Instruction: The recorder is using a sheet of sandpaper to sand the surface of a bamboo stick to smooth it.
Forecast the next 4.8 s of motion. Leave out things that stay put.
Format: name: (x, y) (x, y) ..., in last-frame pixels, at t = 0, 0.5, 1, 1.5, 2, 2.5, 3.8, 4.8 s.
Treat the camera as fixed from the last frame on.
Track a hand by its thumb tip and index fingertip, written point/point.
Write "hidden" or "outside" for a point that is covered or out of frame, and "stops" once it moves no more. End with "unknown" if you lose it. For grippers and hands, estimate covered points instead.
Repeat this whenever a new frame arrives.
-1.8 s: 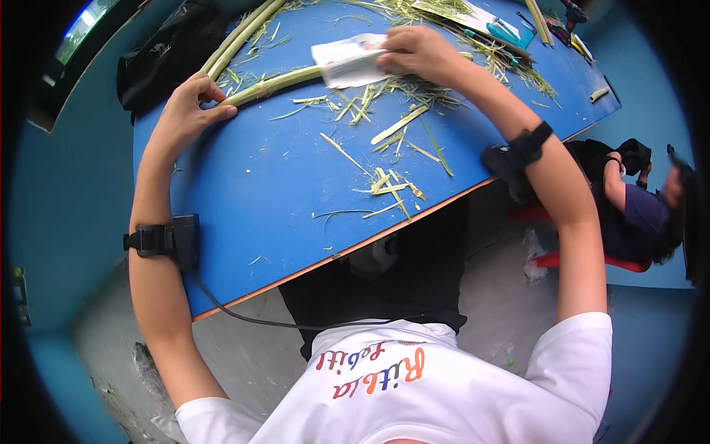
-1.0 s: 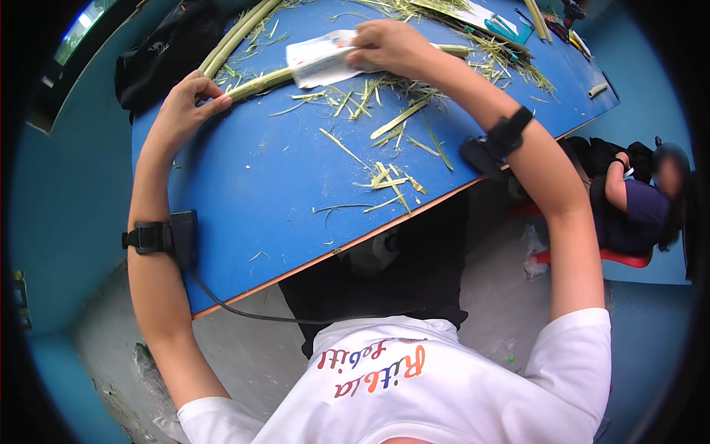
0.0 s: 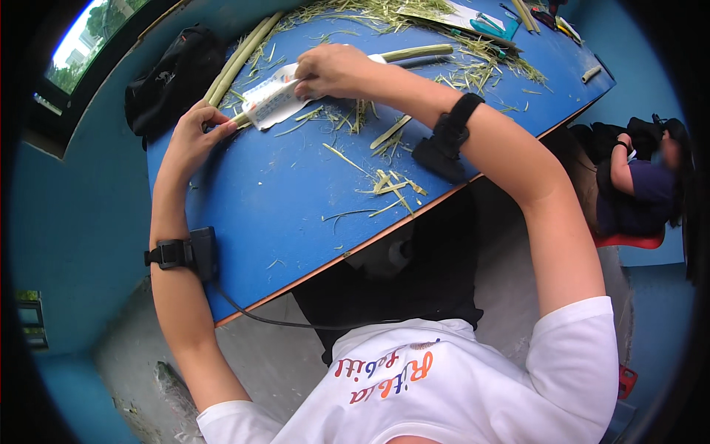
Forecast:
peeled green bamboo stick: (394, 55) (331, 80) (302, 90) (404, 55) (344, 76) (285, 99) (296, 99) (280, 115)
sandpaper sheet with white printed back: (280, 95) (369, 64) (344, 70) (295, 90) (407, 57) (325, 79) (338, 80) (322, 91)
left hand: (238, 126)/(227, 126) (243, 124)/(232, 126) (238, 127)/(227, 129) (245, 124)/(235, 123) (247, 124)/(235, 125) (246, 124)/(235, 124) (250, 127)/(239, 127) (259, 133)/(249, 131)
right hand: (303, 95)/(307, 85) (390, 67)/(394, 61) (368, 72)/(369, 64) (318, 91)/(319, 79) (423, 64)/(420, 56) (351, 77)/(353, 70) (364, 86)/(365, 74) (346, 98)/(349, 88)

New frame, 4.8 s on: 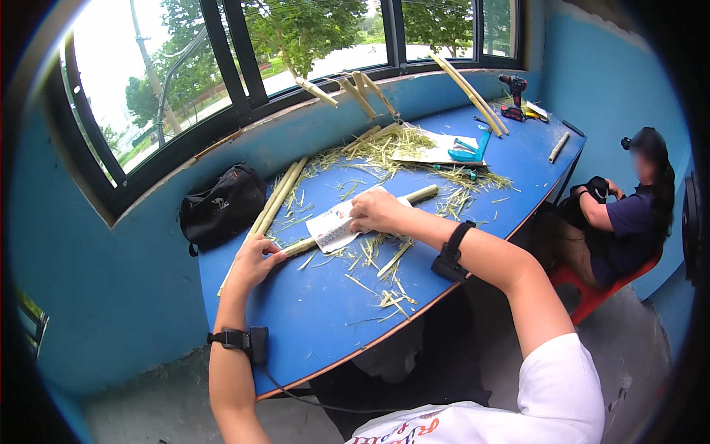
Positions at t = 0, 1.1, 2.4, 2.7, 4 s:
peeled green bamboo stick: (304, 245) (361, 226) (362, 215) (316, 233) (361, 228)
sandpaper sheet with white printed back: (336, 225) (418, 200) (420, 190) (346, 216) (395, 209)
left hand: (287, 259)/(278, 256) (301, 254)/(292, 253) (287, 247)/(278, 246) (285, 248)/(277, 248) (295, 261)/(286, 260)
right hand: (356, 231)/(358, 222) (434, 205)/(434, 199) (418, 198)/(417, 192) (366, 218)/(367, 209) (410, 218)/(408, 209)

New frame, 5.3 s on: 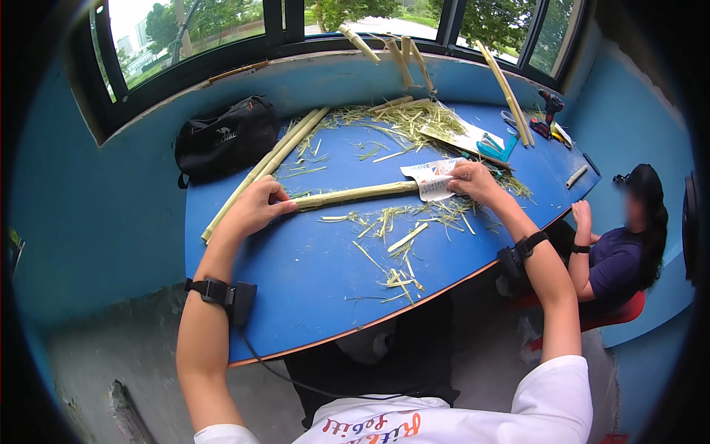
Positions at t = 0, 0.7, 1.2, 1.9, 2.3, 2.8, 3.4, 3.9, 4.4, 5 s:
peeled green bamboo stick: (368, 191) (372, 191) (346, 192) (346, 189) (328, 192) (371, 187) (373, 186) (425, 177) (358, 189) (364, 188)
sandpaper sheet with white printed back: (437, 179) (431, 182) (378, 184) (379, 181) (363, 182) (434, 178) (428, 179) (330, 186) (390, 181) (401, 181)
right hand: (447, 188)/(444, 179) (443, 191)/(441, 182) (401, 188)/(402, 180) (400, 186)/(401, 179) (386, 189)/(388, 180) (446, 184)/(445, 176) (441, 185)/(440, 177) (356, 192)/(359, 183) (411, 188)/(410, 178) (422, 187)/(422, 177)

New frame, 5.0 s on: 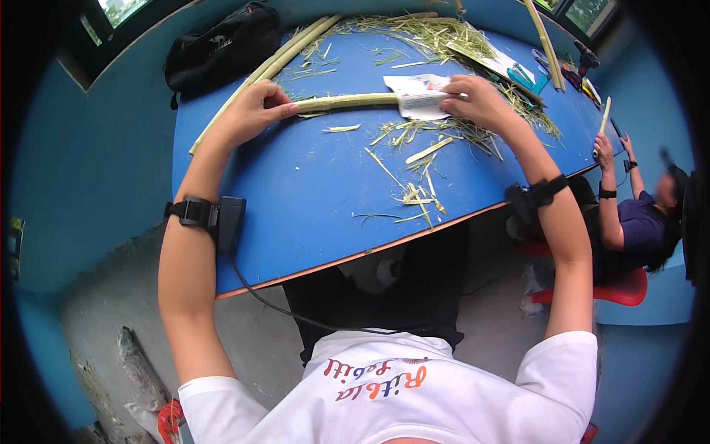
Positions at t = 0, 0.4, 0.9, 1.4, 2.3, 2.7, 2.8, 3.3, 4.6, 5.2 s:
peeled green bamboo stick: (383, 99) (377, 99) (349, 99) (381, 98) (382, 97) (454, 92) (323, 98) (383, 96) (307, 102) (348, 101)
sandpaper sheet with white printed back: (424, 97) (414, 94) (388, 93) (421, 93) (437, 94) (337, 96) (364, 92) (419, 91) (352, 94) (387, 94)
left hand: (301, 108)/(289, 108) (307, 106)/(294, 107) (301, 108)/(289, 107) (304, 107)/(291, 108) (308, 108)/(297, 108) (297, 107)/(285, 107) (293, 104)/(281, 105) (297, 100)/(282, 106) (285, 103)/(272, 108) (288, 108)/(276, 113)
right hand: (448, 106)/(447, 96) (439, 104)/(440, 95) (412, 103)/(415, 94) (440, 104)/(439, 93) (455, 104)/(454, 95) (361, 103)/(362, 94) (390, 97)/(390, 87) (441, 102)/(440, 93) (377, 99)/(376, 88) (409, 101)/(409, 90)

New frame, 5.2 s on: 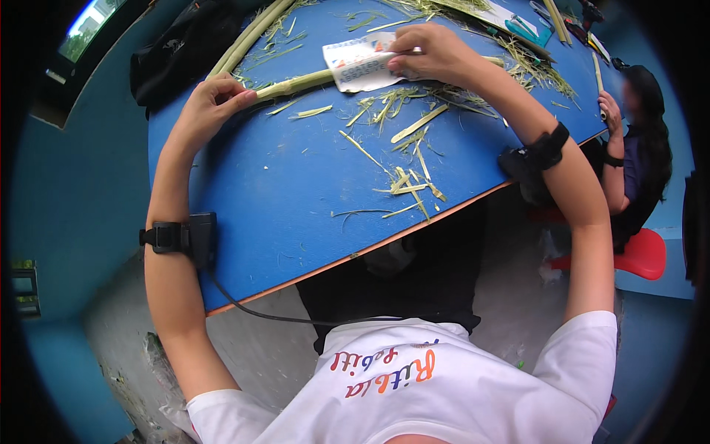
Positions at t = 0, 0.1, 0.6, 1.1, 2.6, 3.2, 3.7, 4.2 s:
peeled green bamboo stick: (324, 77) (269, 93) (371, 66) (289, 87) (334, 55) (325, 57) (286, 75) (338, 52)
sandpaper sheet with white printed back: (367, 62) (314, 76) (455, 56) (333, 69) (383, 43) (372, 48) (331, 62) (379, 46)
left hand: (259, 96)/(249, 103) (259, 96)/(248, 102) (268, 89)/(255, 93) (257, 98)/(245, 104) (261, 81)/(254, 98) (278, 93)/(249, 95) (280, 96)/(251, 105) (274, 92)/(243, 102)
right hand: (393, 66)/(392, 53) (340, 77)/(340, 66) (474, 64)/(472, 55) (358, 74)/(359, 61) (401, 44)/(400, 37) (416, 16)/(416, 15) (372, 38)/(368, 31) (418, 32)/(410, 9)

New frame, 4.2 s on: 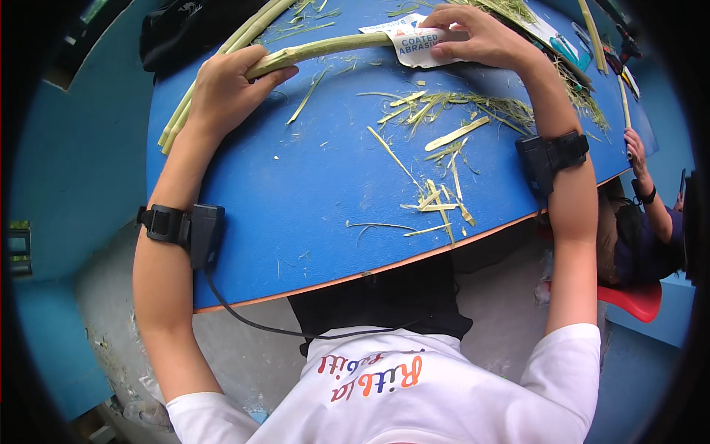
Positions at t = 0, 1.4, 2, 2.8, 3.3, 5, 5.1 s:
peeled green bamboo stick: (375, 40) (366, 33) (366, 27) (365, 31) (357, 34) (324, 47) (323, 53)
sandpaper sheet with white printed back: (419, 41) (416, 35) (415, 32) (416, 36) (405, 36) (380, 32) (378, 33)
left hand: (297, 73)/(261, 79) (288, 70)/(255, 74) (283, 65)/(250, 70) (287, 67)/(249, 73) (290, 68)/(253, 72) (253, 58)/(235, 80) (254, 59)/(235, 82)
right hand: (466, 34)/(458, 8) (419, 55)/(411, 16) (425, 36)/(436, 20) (446, 23)/(460, 10) (438, 26)/(451, 4) (398, 52)/(415, 25) (396, 54)/(412, 25)

